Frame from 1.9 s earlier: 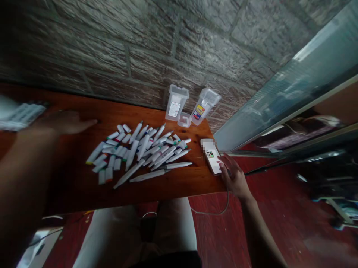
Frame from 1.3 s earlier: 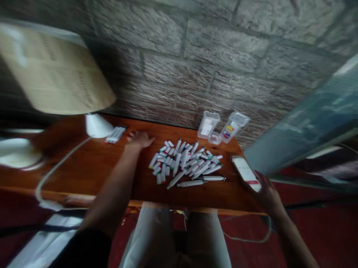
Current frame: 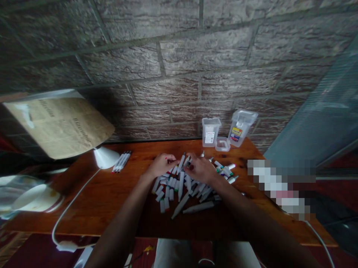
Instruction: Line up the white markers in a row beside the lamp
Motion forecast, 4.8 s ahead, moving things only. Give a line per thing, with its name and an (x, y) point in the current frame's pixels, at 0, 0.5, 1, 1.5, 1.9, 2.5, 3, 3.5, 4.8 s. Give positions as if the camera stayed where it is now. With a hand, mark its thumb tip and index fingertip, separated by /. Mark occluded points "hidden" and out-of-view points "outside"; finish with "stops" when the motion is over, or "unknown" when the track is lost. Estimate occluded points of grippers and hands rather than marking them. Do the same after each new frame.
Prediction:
white marker: (189, 182) (187, 166) (177, 160) (134, 158) (128, 164) stops
left hand: (180, 161)/(176, 166) (182, 161)/(185, 163) (179, 157)/(181, 155) (138, 155)/(136, 156) (148, 158)/(147, 157) (151, 158)/(143, 158) (155, 158)/(146, 159) (154, 157)/(146, 159) (174, 152)/(171, 158)
right hand: (187, 167)/(186, 155) (189, 154)/(190, 144) (186, 156)/(185, 153) (186, 157)/(185, 159) (188, 154)/(187, 158) (189, 154)/(187, 158) (188, 154)/(187, 158) (189, 154)/(187, 158) (177, 177)/(180, 177)

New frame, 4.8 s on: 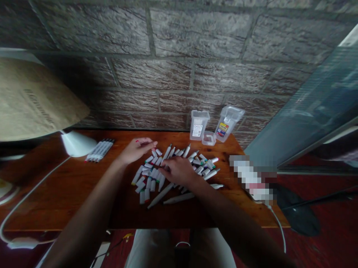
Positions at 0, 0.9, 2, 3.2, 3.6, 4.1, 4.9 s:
white marker: (162, 179) (163, 159) (110, 150) stops
left hand: (159, 143)/(155, 150) (167, 156)/(170, 154) (125, 148)/(122, 145) (141, 149)/(126, 143) (139, 148)/(122, 143) (137, 148)/(119, 143) (144, 149)/(126, 142)
right hand: (161, 169)/(164, 169) (169, 152)/(166, 149) (172, 151)/(171, 149) (174, 151)/(174, 148) stops

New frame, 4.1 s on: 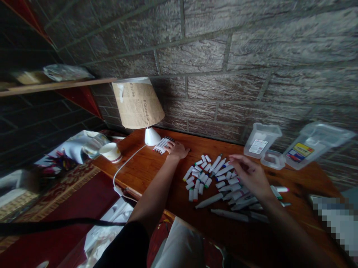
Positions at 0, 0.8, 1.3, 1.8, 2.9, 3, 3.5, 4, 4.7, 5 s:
white marker: (224, 170) (224, 170) (224, 170) (224, 170) (227, 168) (227, 167) (227, 156) (222, 147) (218, 150) (222, 153)
left hand: (189, 149)/(175, 142) (194, 151)/(180, 142) (192, 150)/(179, 141) (192, 148)/(179, 141) (214, 150)/(212, 152) (217, 151)/(215, 155) (219, 155)/(217, 156) (218, 153)/(216, 154) (218, 150)/(216, 152) (223, 155)/(217, 156)
right hand: (230, 161)/(228, 158) (231, 160)/(229, 157) (229, 163)/(226, 162) (226, 172)/(218, 171) (227, 168)/(219, 168) (227, 167)/(218, 166) (219, 166)/(211, 163) (221, 168)/(210, 166) (224, 161)/(221, 157) (220, 164)/(218, 158)

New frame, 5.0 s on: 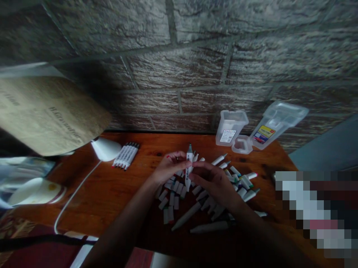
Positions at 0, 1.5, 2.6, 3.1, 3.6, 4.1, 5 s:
white marker: (189, 167) (136, 157) (132, 158) stops
left hand: (192, 163)/(188, 162) (155, 153)/(154, 152) (160, 152)/(152, 153) (160, 154)/(142, 147) (159, 153)/(141, 148) (157, 152)/(138, 148) (164, 155)/(149, 149)
right hand: (191, 177)/(189, 166) (196, 168)/(194, 168) (201, 166)/(198, 165) stops

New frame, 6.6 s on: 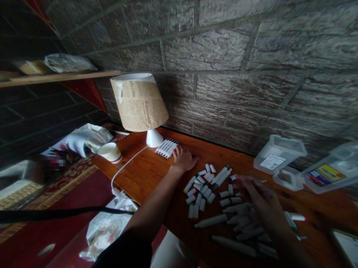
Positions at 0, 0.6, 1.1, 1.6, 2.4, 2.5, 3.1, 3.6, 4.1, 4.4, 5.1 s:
white marker: (220, 175) (220, 175) (220, 175) (222, 175) (235, 177) (235, 177) (201, 151) (182, 149) (180, 154) (176, 151) (175, 151)
left hand: (198, 157)/(185, 148) (198, 157)/(185, 147) (212, 160)/(211, 159) (224, 174)/(223, 175) (235, 177)/(234, 174) (236, 179)/(235, 175) (203, 153)/(203, 154) (184, 149)/(182, 149) (208, 161)/(196, 153) (204, 157)/(193, 155) (202, 158)/(189, 152)

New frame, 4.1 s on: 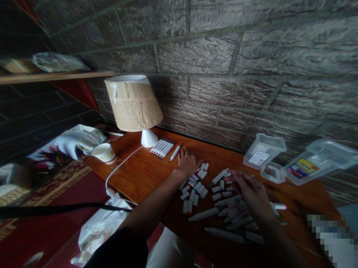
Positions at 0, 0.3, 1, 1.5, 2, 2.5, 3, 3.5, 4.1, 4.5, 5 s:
white marker: (219, 176) (219, 176) (219, 176) (219, 176) (219, 176) (219, 176) (219, 176) (219, 176) (223, 178) (233, 168) (236, 168)
left hand: (201, 159)/(190, 152) (197, 156)/(187, 154) (196, 156)/(184, 151) (196, 157)/(185, 151) (196, 157)/(185, 151) (197, 158)/(186, 152) (196, 157)/(185, 151) (212, 162)/(210, 157) (218, 182)/(217, 182) (224, 169)/(223, 166) (227, 170)/(225, 167)
right hand: (232, 171)/(226, 171) (233, 171)/(227, 171) (233, 170)/(227, 170) (233, 171)/(228, 172) (233, 171)/(227, 171) (233, 171)/(227, 171) (233, 171)/(227, 171) (228, 174)/(224, 174) (230, 172)/(226, 173) (241, 168)/(244, 165) (235, 168)/(231, 169)

